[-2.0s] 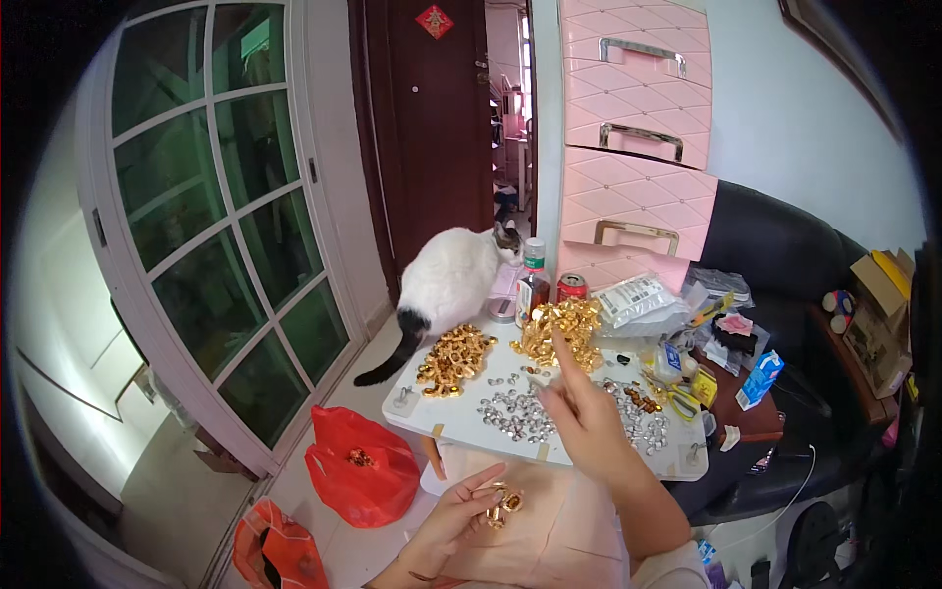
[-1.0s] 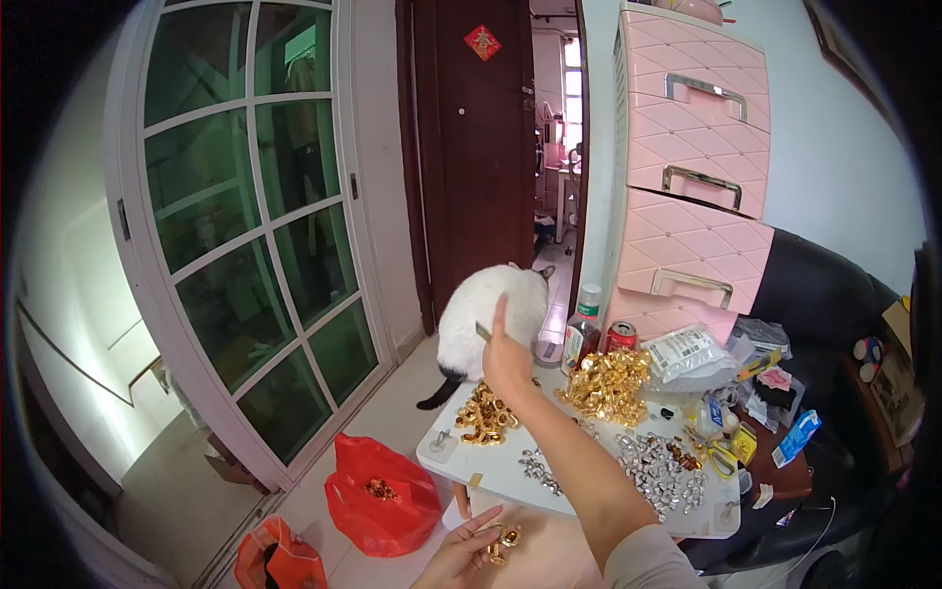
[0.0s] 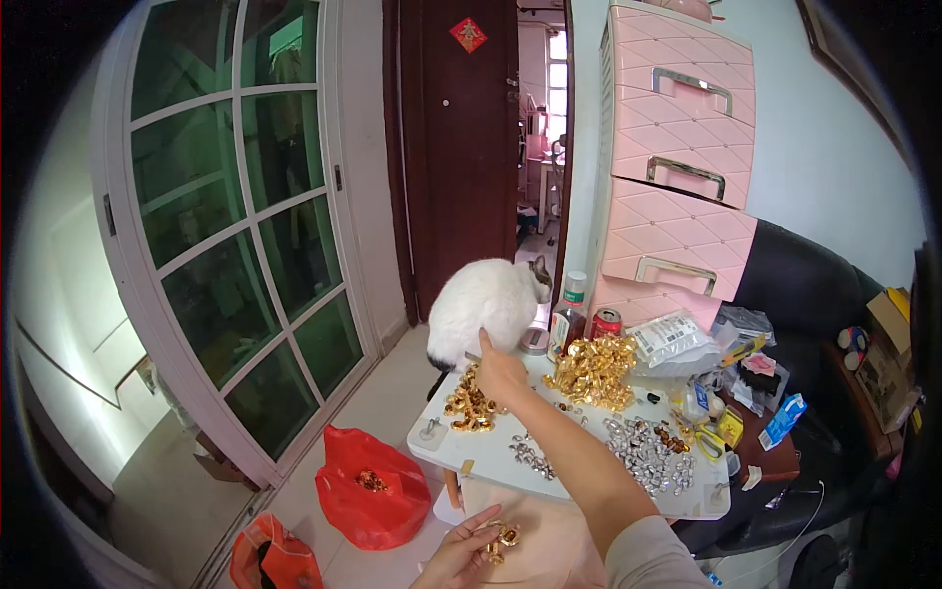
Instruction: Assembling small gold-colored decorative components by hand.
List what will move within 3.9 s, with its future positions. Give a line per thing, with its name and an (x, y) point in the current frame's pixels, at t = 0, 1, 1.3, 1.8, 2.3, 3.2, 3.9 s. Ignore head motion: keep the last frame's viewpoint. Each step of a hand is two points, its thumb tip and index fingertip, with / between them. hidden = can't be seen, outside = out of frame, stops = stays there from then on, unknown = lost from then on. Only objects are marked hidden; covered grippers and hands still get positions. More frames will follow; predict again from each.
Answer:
gold ornament with gem settings: (500, 542) (499, 544) (514, 551) (515, 552) (520, 556) (528, 562) (527, 562)
small flat metal tool: (473, 358) (430, 411) (492, 354) (494, 342) (500, 327) (492, 328) (492, 327)
left hand: (497, 529)/(503, 507) (496, 530)/(500, 510) (509, 538)/(518, 516) (512, 540)/(520, 518) unknown
right hand: (484, 370)/(488, 331) (458, 418)/(445, 366) (499, 368)/(522, 318) (502, 357)/(529, 307) (502, 343)/(531, 297) (498, 343)/(523, 300) (500, 342)/(525, 300)

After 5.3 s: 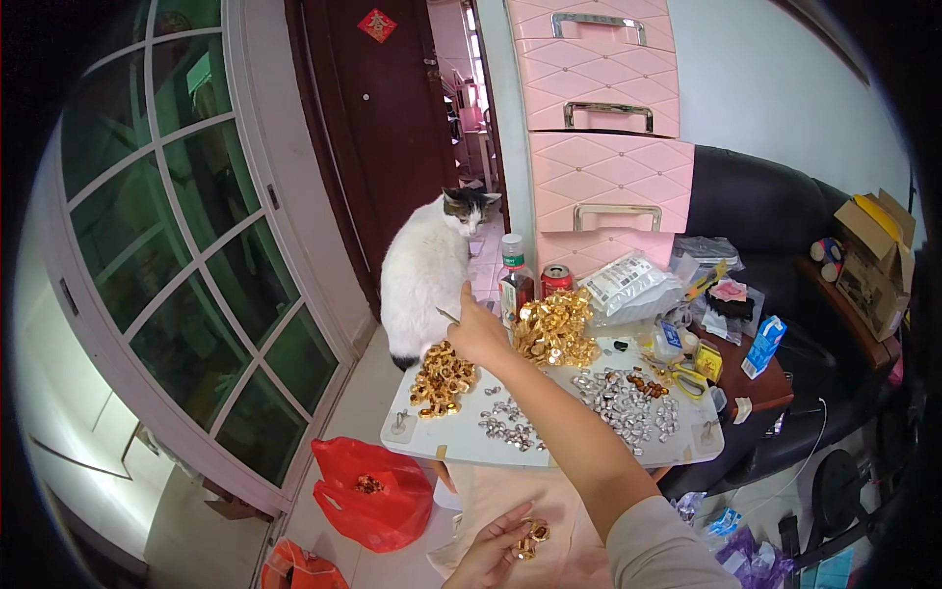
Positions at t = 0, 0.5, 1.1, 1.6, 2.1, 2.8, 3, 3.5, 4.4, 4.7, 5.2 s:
gold ornament with gem settings: (531, 539) (530, 539) (535, 530) (535, 536) (533, 540) (522, 528) (524, 528) (527, 522) (508, 523) (480, 501) (490, 525)
small flat metal tool: (446, 315) hidden hidden (485, 332) (383, 351) (378, 364) (384, 359) (399, 367) (451, 403) (482, 421) (504, 498)
left hand: (524, 527)/(530, 506) (528, 525)/(536, 504) (540, 518)/(548, 489) (543, 519)/(548, 496) (529, 526)/(536, 509) (527, 514)/(532, 485) (526, 514)/(533, 485) (532, 512)/(540, 487) (500, 507)/(502, 486) (471, 495)/(470, 472) (485, 518)/(489, 475)
right hand: (457, 328)/(474, 282) (730, 233)/(753, 170) (610, 257)/(613, 223) (492, 337)/(488, 321) (404, 356)/(401, 318) (402, 367)/(401, 320) (407, 364)/(405, 318) (424, 371)/(412, 330) (456, 408)/(445, 380) (493, 434)/(494, 432) (515, 495)/(525, 499)

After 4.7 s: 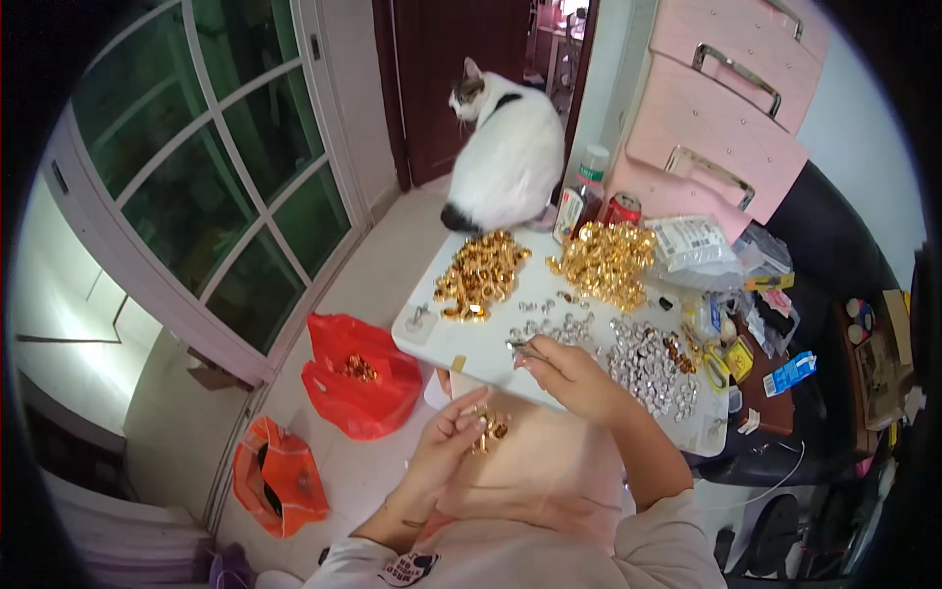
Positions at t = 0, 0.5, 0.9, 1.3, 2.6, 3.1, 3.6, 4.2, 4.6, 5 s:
gold ornament with gem settings: (489, 430) (502, 469) (505, 480) (509, 488) (499, 450) (505, 434) stops
small flat metal tool: (518, 346) (524, 444) (521, 462) (524, 469) (521, 445) (527, 437) stops
left hand: (482, 422)/(485, 393) (499, 462)/(512, 410) (506, 479)/(524, 424) (507, 482)/(534, 432) (500, 434)/(513, 400) (500, 431)/(499, 390) (502, 436)/(499, 392) (502, 432)/(504, 389) stops
right hand: (527, 365)/(527, 361) (539, 446)/(543, 449) (538, 459)/(537, 460) (535, 473)/(535, 475) (541, 454)/(513, 425) (532, 449)/(519, 415) (532, 452)/(517, 419) (536, 450)/(519, 410) stops

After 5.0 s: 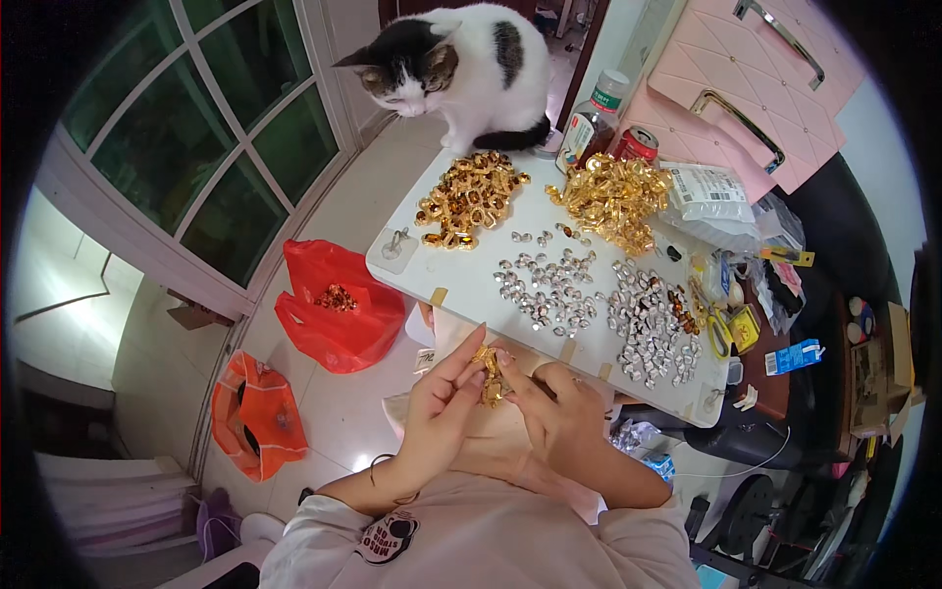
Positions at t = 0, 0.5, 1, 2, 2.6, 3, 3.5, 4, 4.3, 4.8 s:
gold ornament with gem settings: (490, 377) (489, 378) (484, 378) (501, 405) (509, 403) (504, 389) (503, 396) (502, 397) (500, 374) (490, 377)
small flat metal tool: (509, 387) (510, 387) (510, 387) (518, 389) (523, 392) (514, 391) (519, 401) (516, 388) (508, 386) (503, 366)
left hand: (478, 377)/(481, 329) (479, 379)/(480, 331) (484, 381)/(488, 331) (501, 395)/(516, 353) (501, 407)/(519, 354) (494, 405)/(503, 347) (492, 398)/(514, 351) (496, 393)/(509, 346) (492, 382)/(491, 329) (482, 381)/(477, 331)
right hand: (519, 398)/(503, 357) (516, 401)/(500, 359) (525, 400)/(504, 359) (527, 386)/(532, 394) (530, 385)/(535, 399) (524, 386)/(529, 398) (524, 405)/(549, 397) (521, 392)/(539, 389) (518, 390)/(539, 392) (512, 365)/(519, 363)

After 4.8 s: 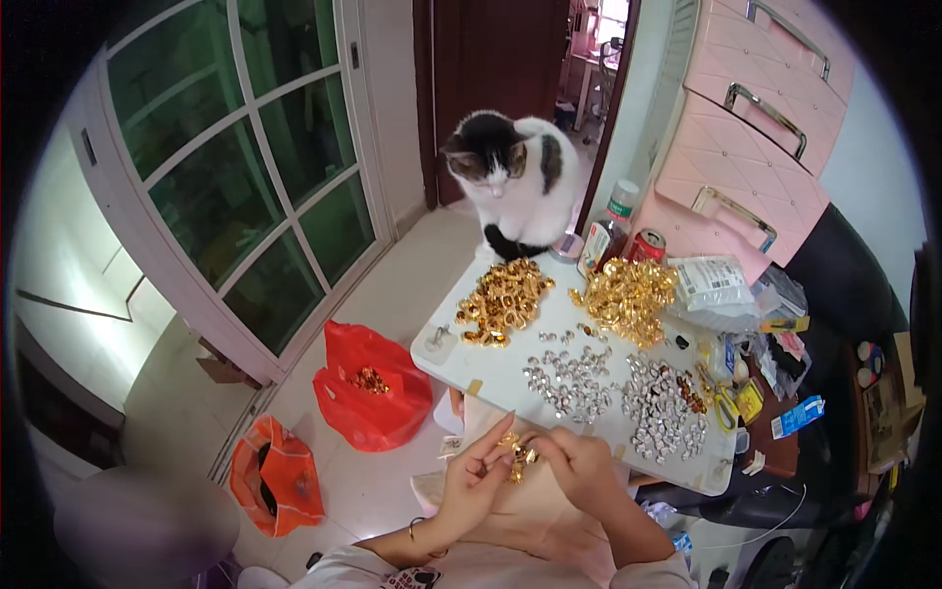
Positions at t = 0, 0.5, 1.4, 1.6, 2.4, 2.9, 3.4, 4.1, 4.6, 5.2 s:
gold ornament with gem settings: (517, 455) (495, 454) (483, 449) (474, 439) (520, 451) (530, 463) (540, 469) (548, 463) (548, 459) (546, 483)
small flat metal tool: (528, 445) (469, 299) (452, 309) (478, 350) (570, 450) (680, 412) hidden hidden (581, 482) (564, 482)
amber gemstone: hidden hidden hidden hidden hidden hidden (697, 409) (627, 436) (554, 457) hidden
left hand: (510, 458)/(506, 415) (486, 453)/(487, 416) (475, 447)/(470, 410) (473, 445)/(458, 403) (514, 455)/(523, 425) (526, 462)/(536, 434) (535, 467)/(547, 441) (544, 461)/(545, 427) (544, 462)/(537, 421) (544, 467)/(551, 436)
right hand: (537, 444)/(543, 442) (468, 307)/(496, 237) (449, 319)/(482, 251) (474, 359)/(499, 298) (574, 462)/(572, 448) (682, 427)/(686, 404) (697, 428)/(699, 409) (664, 453)/(663, 421) (567, 492)/(565, 459) (581, 497)/(569, 459)

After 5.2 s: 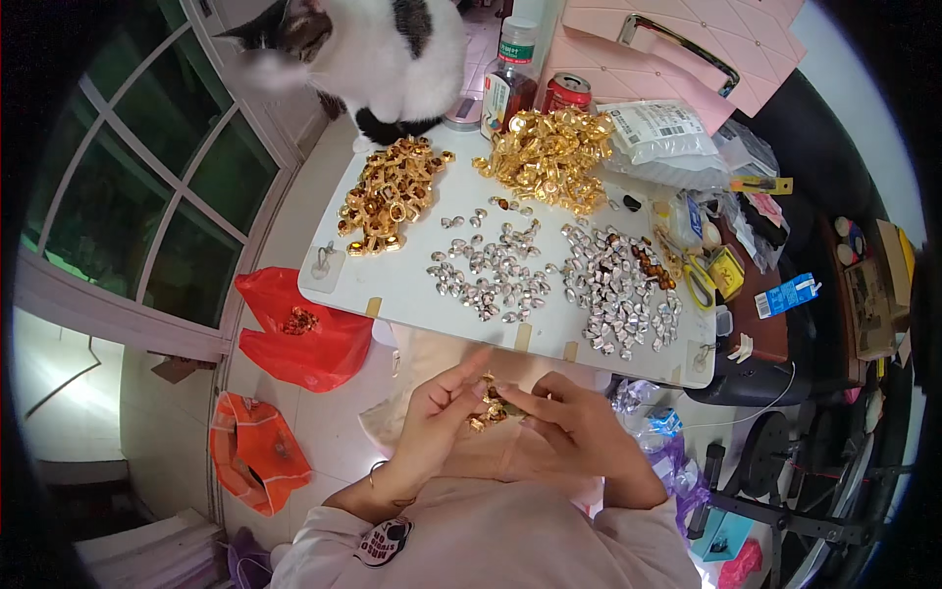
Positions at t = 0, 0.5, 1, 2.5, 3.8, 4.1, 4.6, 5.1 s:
gold ornament with gem settings: (489, 408) (493, 426) (492, 430) (498, 422) (496, 431) (493, 439) stops
small flat metal tool: (509, 406) (523, 423) (520, 424) (524, 430) (537, 428) (526, 432) stops
left hand: (481, 390)/(485, 348) (492, 404)/(503, 370) (493, 409)/(505, 375) (504, 442)/(503, 372) (505, 429)/(509, 379) (493, 413)/(513, 396) stops
right hand: (535, 419)/(507, 379) (553, 428)/(510, 407) (554, 430)/(509, 413) (542, 440)/(520, 417) (559, 436)/(523, 409) (556, 436)/(511, 416) stops

